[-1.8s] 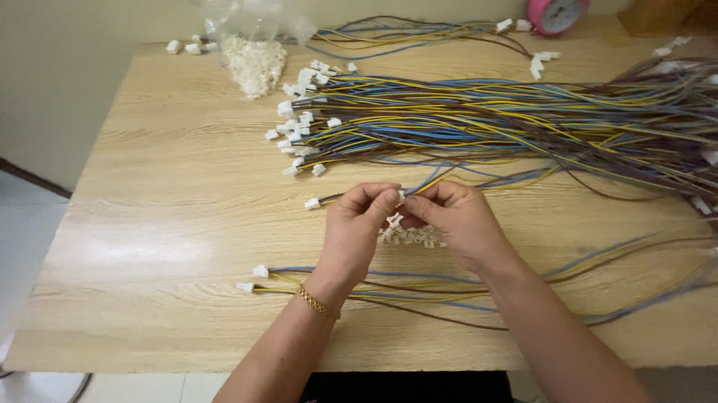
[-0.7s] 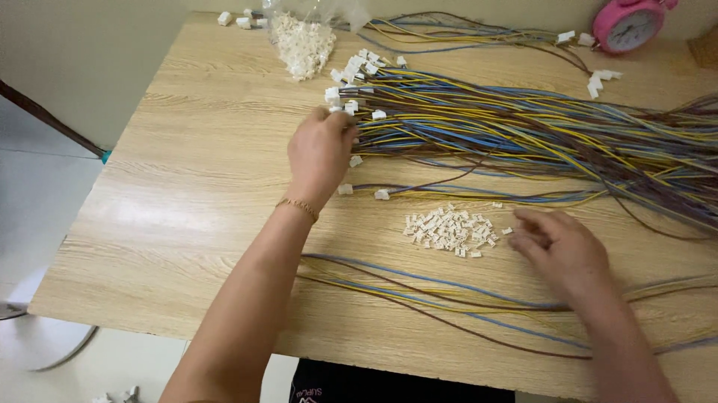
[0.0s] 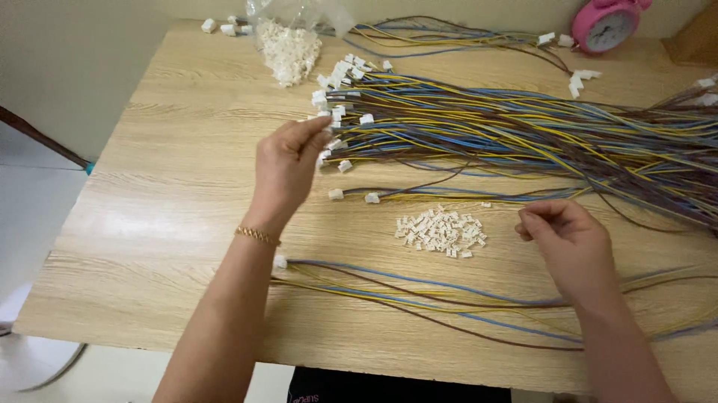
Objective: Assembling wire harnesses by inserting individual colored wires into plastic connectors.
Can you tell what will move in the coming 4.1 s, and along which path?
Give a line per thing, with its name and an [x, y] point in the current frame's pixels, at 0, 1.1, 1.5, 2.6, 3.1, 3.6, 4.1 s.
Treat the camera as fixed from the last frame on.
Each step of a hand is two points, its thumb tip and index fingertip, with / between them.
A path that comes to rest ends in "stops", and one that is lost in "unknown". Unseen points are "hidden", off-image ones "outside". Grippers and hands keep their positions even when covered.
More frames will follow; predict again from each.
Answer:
blue, yellow and brown wire harness with white connector: [398, 137] [451, 175] [451, 172] [467, 175] [466, 171] [404, 134] [412, 149]
small white plastic clip: [522, 213] [425, 208] [418, 205] [417, 205] hidden hidden hidden
left hand: [329, 136]/[328, 123] [387, 189]/[398, 187] [395, 190]/[404, 190] [403, 199]/[414, 195] [413, 203]/[419, 196] [351, 161]/[358, 157] [356, 172]/[363, 169]
right hand: [529, 216]/[528, 210] [422, 218]/[429, 207] [423, 209]/[427, 199] [424, 209]/[421, 196] [426, 210]/[420, 204] [511, 217]/[513, 210] [495, 199]/[504, 199]

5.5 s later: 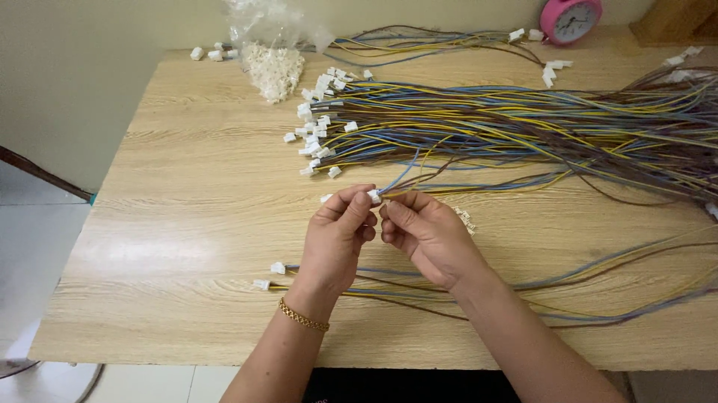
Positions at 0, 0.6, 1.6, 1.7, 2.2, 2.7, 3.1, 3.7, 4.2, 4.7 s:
blue, yellow and brown wire harness with white connector: [420, 170] [426, 174] [429, 176] [427, 178] [394, 178] [394, 178] [394, 178] [394, 178] [394, 178] hidden
blue, yellow and brown wire harness with white connector: hidden hidden hidden hidden hidden [356, 165] [374, 165] [376, 167] [383, 168] [399, 173]
small white plastic clip: hidden hidden hidden hidden hidden hidden hidden [465, 233] [429, 207] [396, 204]
left hand: [360, 196]/[371, 188] [379, 204]/[384, 197] [375, 202]/[380, 198] [373, 203]/[378, 199] [334, 141]/[335, 131] [310, 175]/[301, 167] [335, 185]/[339, 182] [344, 191]/[346, 177] [337, 187]/[348, 177] [359, 201]/[366, 189]
right hand: [395, 205]/[387, 201] [398, 206]/[393, 203] [392, 206]/[385, 209] [392, 209]/[388, 213] [484, 206]/[478, 199] [481, 222]/[480, 212] [481, 224]/[482, 216] [467, 237]/[473, 232] [442, 212]/[434, 206] [400, 209]/[394, 204]

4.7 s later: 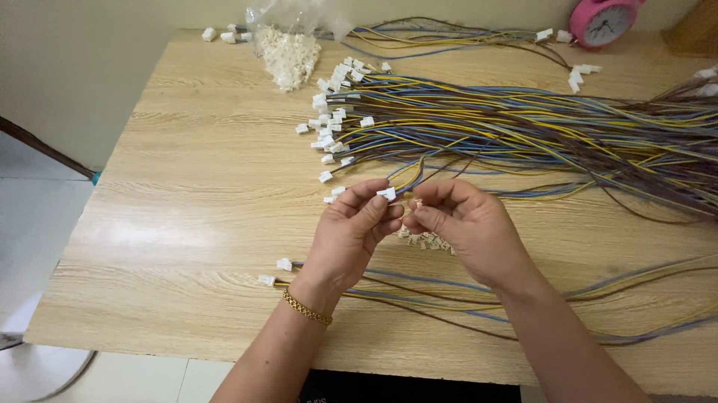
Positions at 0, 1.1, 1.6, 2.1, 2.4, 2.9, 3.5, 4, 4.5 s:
blue, yellow and brown wire harness with white connector: [422, 171] [408, 162] [396, 150] [401, 164] [408, 164] [421, 165] stops
small white plastic clip: [417, 204] hidden [410, 149] [390, 180] [384, 181] hidden hidden hidden hidden
left hand: [378, 198]/[385, 186] [363, 168]/[364, 175] [373, 143]/[375, 155] [364, 171]/[366, 178] [361, 174]/[368, 181] [365, 181]/[377, 192] [366, 183]/[374, 194] [368, 187]/[374, 193] [370, 187]/[378, 195]
right hand: [422, 209]/[415, 203] [379, 188]/[381, 173] [406, 160]/[408, 142] [394, 186]/[389, 176] [393, 185]/[387, 179] [392, 185]/[388, 182] [393, 190]/[387, 187] [394, 193]/[390, 195] [400, 193]/[394, 192]

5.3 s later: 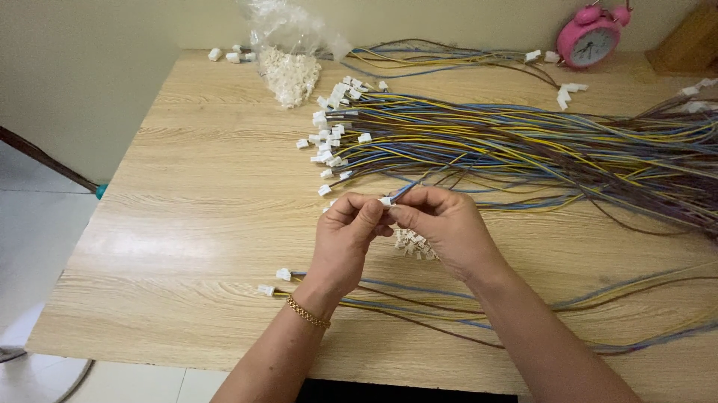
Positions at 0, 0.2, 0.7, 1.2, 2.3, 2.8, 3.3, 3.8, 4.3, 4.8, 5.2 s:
blue, yellow and brown wire harness with white connector: [422, 180] [422, 180] [419, 179] [422, 171] [398, 149] [400, 152] [400, 151] [399, 153] [398, 152] [392, 156] [382, 153]
small white plastic clip: hidden hidden [395, 205] [398, 189] [373, 163] [371, 167] [371, 168] [369, 169] [369, 170] [372, 226] [373, 273]
left hand: [375, 204]/[379, 210] [374, 203]/[384, 201] [374, 210]/[384, 192] [375, 188]/[388, 183] [360, 174]/[366, 168] [360, 176]/[366, 169] [359, 174]/[364, 169] [363, 175]/[370, 171] [358, 174]/[365, 169] [347, 172]/[354, 167] [336, 164]/[340, 160]
right hand: [397, 212]/[394, 210] [402, 210]/[396, 205] [402, 207]/[398, 202] [404, 194]/[400, 191] [390, 171]/[385, 166] [386, 173]/[384, 172] [381, 176]/[380, 175] [383, 176]/[382, 175] [385, 175]/[383, 176] [400, 171]/[398, 168] [409, 161]/[406, 157]

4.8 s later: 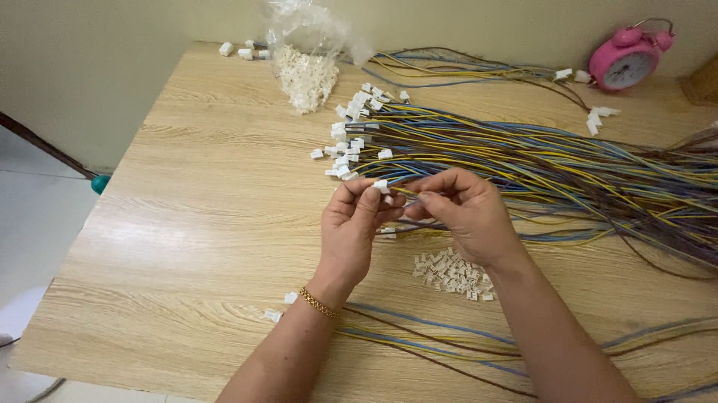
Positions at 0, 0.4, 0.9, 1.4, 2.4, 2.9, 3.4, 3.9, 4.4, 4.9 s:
blue, yellow and brown wire harness with white connector: [421, 177] [409, 172] [408, 155] [427, 161] [439, 181] [444, 179] stops
small white plastic clip: [402, 256] [401, 308] [401, 308] [407, 269] [419, 197] [413, 193] hidden hidden hidden hidden
left hand: [372, 190]/[379, 185] [358, 180]/[363, 175] [354, 162]/[358, 154] [370, 166]/[377, 156] [386, 185]/[390, 181] [394, 189]/[401, 186] stops
right hand: [428, 194]/[427, 191] [439, 184]/[436, 180] [424, 317]/[420, 305] [413, 304]/[415, 295] [419, 205]/[414, 195] [418, 198]/[414, 197] [417, 196]/[411, 194] [417, 194]/[415, 199] [418, 196]/[412, 204] [420, 196]/[414, 197]

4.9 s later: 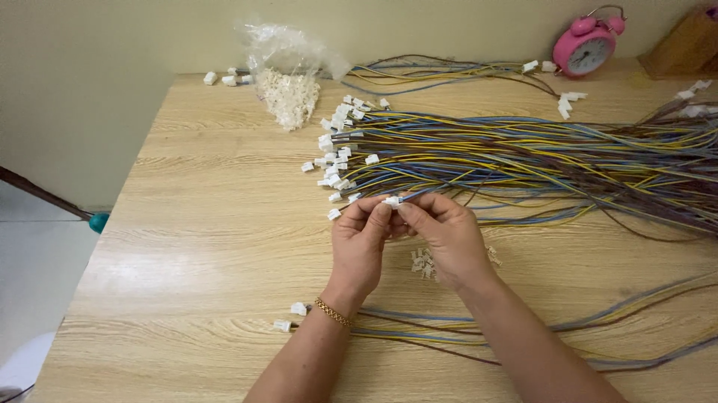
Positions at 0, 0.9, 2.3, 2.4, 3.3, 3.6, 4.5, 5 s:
blue, yellow and brown wire harness with white connector: [429, 189] [408, 180] [414, 186] [414, 186] [416, 188] [418, 189] [424, 186] [424, 191]
small white plastic clip: hidden hidden [403, 207] [404, 207] [383, 209] [393, 201] [395, 203] [393, 208]
left hand: [383, 206]/[390, 201] [358, 186]/[362, 185] [367, 196]/[371, 189] [367, 196]/[373, 188] [370, 198]/[370, 186] [375, 200]/[374, 188] [385, 204]/[386, 197] [383, 203]/[386, 195]
right hand: [408, 206]/[402, 207] [475, 227]/[474, 218] [413, 204]/[401, 200] [414, 202]/[402, 200] [394, 212]/[380, 202] [406, 201]/[398, 201] [401, 201]/[395, 202] [408, 204]/[406, 211]

